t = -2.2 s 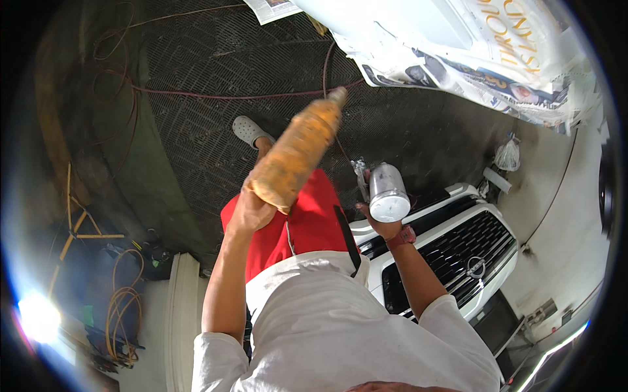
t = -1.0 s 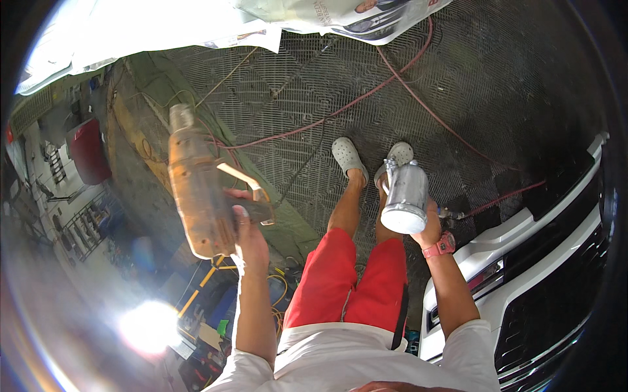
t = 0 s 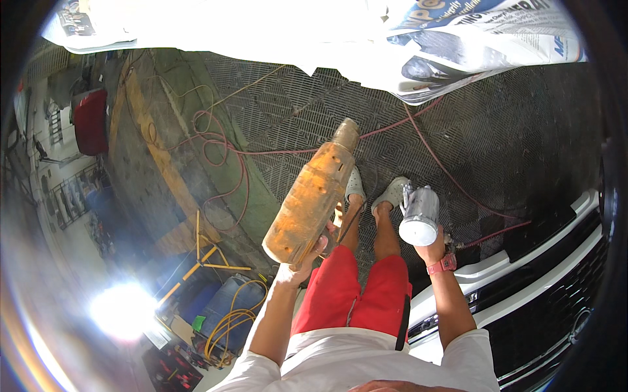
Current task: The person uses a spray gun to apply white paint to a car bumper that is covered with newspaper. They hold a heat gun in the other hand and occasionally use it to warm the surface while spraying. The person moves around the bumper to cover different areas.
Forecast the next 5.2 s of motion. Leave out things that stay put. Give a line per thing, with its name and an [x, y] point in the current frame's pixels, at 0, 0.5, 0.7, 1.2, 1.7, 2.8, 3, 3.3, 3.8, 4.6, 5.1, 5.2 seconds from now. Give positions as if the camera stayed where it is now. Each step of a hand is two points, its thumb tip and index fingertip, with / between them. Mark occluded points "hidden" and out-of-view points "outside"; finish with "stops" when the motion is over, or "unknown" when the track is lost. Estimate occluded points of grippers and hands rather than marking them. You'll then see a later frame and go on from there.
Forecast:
orange heat gun: [311, 199] [252, 188] [261, 158] [268, 113] [259, 122] [262, 119] [269, 127] [266, 162] [274, 202] [266, 223] [267, 217] [271, 217]
silver paint spray gun: [418, 214] [423, 214] [421, 215] [423, 215] [424, 216] [422, 218] [422, 218] [422, 218] [427, 216] [290, 166] [359, 199] [343, 187]
left hand: [328, 237]/[322, 222] [280, 194]/[275, 185] [286, 145]/[286, 143] [296, 68]/[293, 105] [293, 65]/[288, 115] [300, 68]/[290, 115] [307, 82]/[290, 126] [289, 142]/[278, 155] [299, 213]/[296, 215] [272, 251]/[266, 232] stops
right hand: [411, 229]/[412, 220] [411, 230]/[415, 220] [409, 230]/[413, 220] [409, 228]/[413, 214] [410, 232]/[414, 219] [408, 236]/[410, 226] [407, 232]/[409, 221] [403, 231]/[408, 219] [401, 241]/[412, 212] [264, 188]/[282, 148] [350, 196]/[346, 163] [328, 180]/[327, 152]

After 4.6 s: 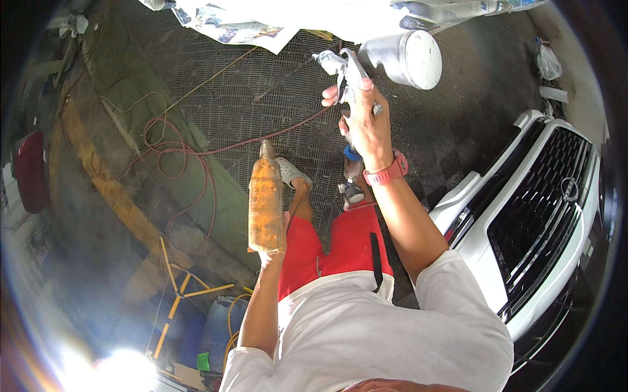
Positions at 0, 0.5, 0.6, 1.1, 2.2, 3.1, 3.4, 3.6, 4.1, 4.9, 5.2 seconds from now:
orange heat gun: [266, 201] [262, 197] [265, 197] [254, 200] [252, 198] [251, 200] [251, 199] [248, 196] stops
silver paint spray gun: [371, 69] [414, 88] [405, 81] [313, 42] [374, 71] [281, 24] [308, 36] [383, 60] [398, 57] [455, 20] [496, 58]
left hand: [280, 230]/[269, 209] [274, 229]/[264, 208] [275, 229]/[266, 208] [271, 226]/[264, 209] [268, 220]/[259, 211] [264, 226]/[259, 209] [258, 222]/[257, 208] [263, 215]/[261, 210] [263, 214]/[256, 213] [252, 215]/[254, 203] [243, 212]/[251, 201]
right hand: [365, 78]/[343, 68] [419, 78]/[390, 76] [405, 70]/[376, 70] [302, 36]/[283, 50] [370, 73]/[348, 73] [251, 42]/[264, 17] [281, 50]/[292, 24] [365, 59]/[360, 42] [390, 57]/[355, 54] [467, 8]/[411, 16] [509, 48]/[465, 38]

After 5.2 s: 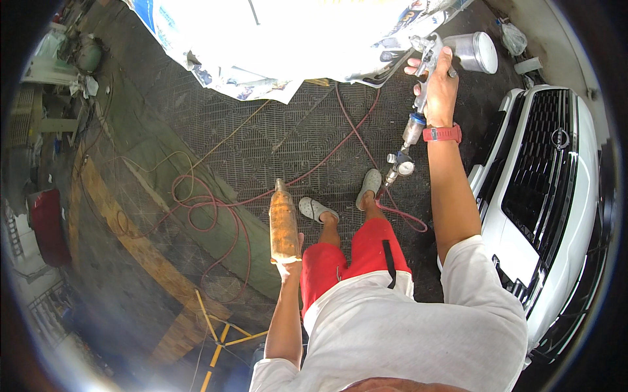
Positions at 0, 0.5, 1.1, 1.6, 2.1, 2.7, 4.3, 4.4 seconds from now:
orange heat gun: [284, 224] [286, 223] [284, 227] [303, 216] [332, 181] [297, 120] [242, 137] [235, 136]
silver paint spray gun: [442, 61] [382, 70] [323, 13] [324, 9] [435, 138] [437, 131] [434, 117] [432, 115]
left hand: [283, 239]/[287, 231] [301, 236]/[293, 235] [303, 240]/[294, 238] [324, 227]/[317, 227] [355, 208]/[327, 190] [318, 138]/[298, 135] [270, 138]/[257, 144] [266, 137]/[253, 142]
right hand: [447, 49]/[419, 55] [369, 76]/[354, 76] outside/[300, 25] [313, 14]/[303, 29] [426, 155]/[420, 136] [429, 149]/[424, 131] [424, 139]/[418, 118] [421, 136]/[415, 116]

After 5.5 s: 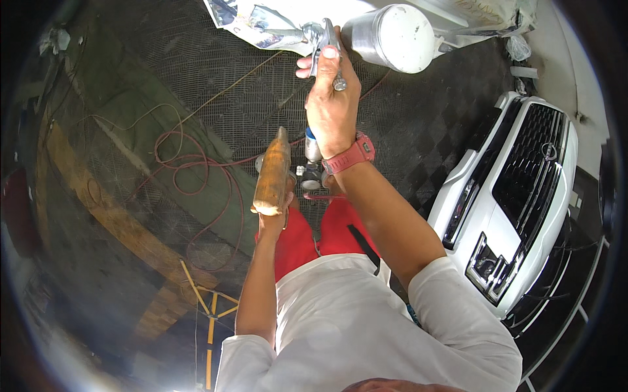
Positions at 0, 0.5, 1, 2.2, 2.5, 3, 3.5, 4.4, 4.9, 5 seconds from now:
orange heat gun: [274, 174] [276, 173] [275, 175] [275, 171] [274, 171] [274, 172] [273, 172] [274, 151] [256, 75] [296, 81]
silver paint spray gun: [351, 47] [406, 82] [392, 45] [462, 71] [421, 18] [469, 40] [431, 36] [407, 113] [370, 100] [369, 100]
left hand: [293, 195]/[278, 187] [293, 190]/[288, 196] [291, 192]/[286, 197] [292, 193]/[283, 189] [291, 193]/[281, 188] [290, 192]/[281, 192] [289, 191]/[281, 195] [288, 181]/[279, 160] [279, 86]/[270, 80] [291, 89]/[281, 81]
right hand: [326, 50]/[333, 35] [405, 73]/[371, 66] [385, 31]/[352, 36] [473, 60]/[427, 44] [422, 10]/[372, 14] [487, 30]/[428, 21] [433, 28]/[389, 24] [389, 117]/[394, 93] [358, 113]/[360, 96] [357, 113]/[360, 98]

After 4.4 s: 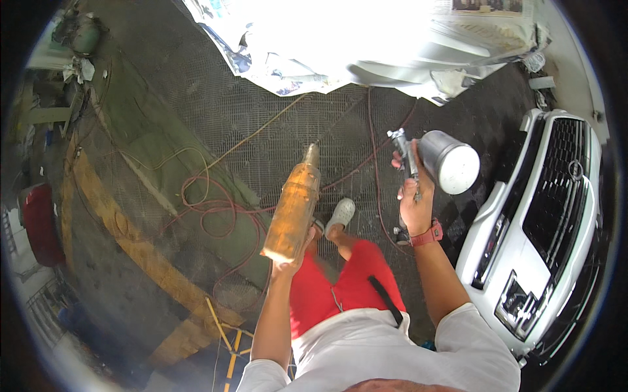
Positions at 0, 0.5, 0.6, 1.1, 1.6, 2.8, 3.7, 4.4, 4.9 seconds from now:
orange heat gun: [293, 209] [270, 131] [313, 135] [247, 140] [274, 137] [328, 157] [311, 131] [286, 140] [296, 139]
silver paint spray gun: [430, 165] [393, 146] [393, 146] [388, 163] [373, 155] [375, 158] [375, 155] [362, 136] [389, 146]
left hand: [307, 239]/[299, 217] [296, 142]/[286, 136] [308, 144]/[298, 135] [285, 145]/[278, 141] [292, 154]/[288, 149] [317, 173]/[316, 166] [317, 148]/[309, 136] [301, 155]/[297, 150] [307, 156]/[304, 153]
right hand: [409, 173]/[415, 142] [382, 161]/[383, 142] [382, 160]/[384, 144] [378, 175]/[380, 165] [364, 169]/[365, 160] [368, 169]/[367, 173] [365, 166]/[365, 157] [349, 144]/[340, 131] [381, 151]/[371, 127]

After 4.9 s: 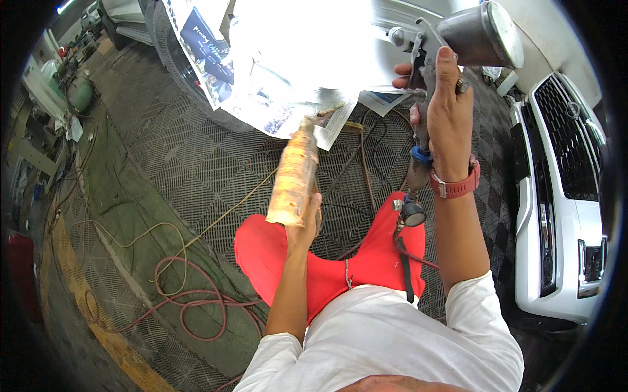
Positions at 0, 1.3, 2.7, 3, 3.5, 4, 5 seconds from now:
orange heat gun: [295, 174] [261, 188] [264, 196] [265, 199] [264, 196] [274, 196] [270, 199]
silver paint spray gun: [446, 54] [324, 60] [382, 140] [330, 128] [453, 135] [349, 126] [332, 122]
left hand: [316, 196]/[309, 194] [285, 201]/[279, 199] [285, 213]/[280, 211] [287, 219]/[279, 215] [286, 215]/[278, 213] [294, 213]/[286, 213] [291, 211]/[288, 218]
right hand: [442, 49]/[409, 58] [305, 94]/[314, 86] [367, 159]/[370, 147] [329, 150]/[333, 140] [436, 140]/[439, 125] [339, 145]/[341, 139] [311, 133]/[318, 115]

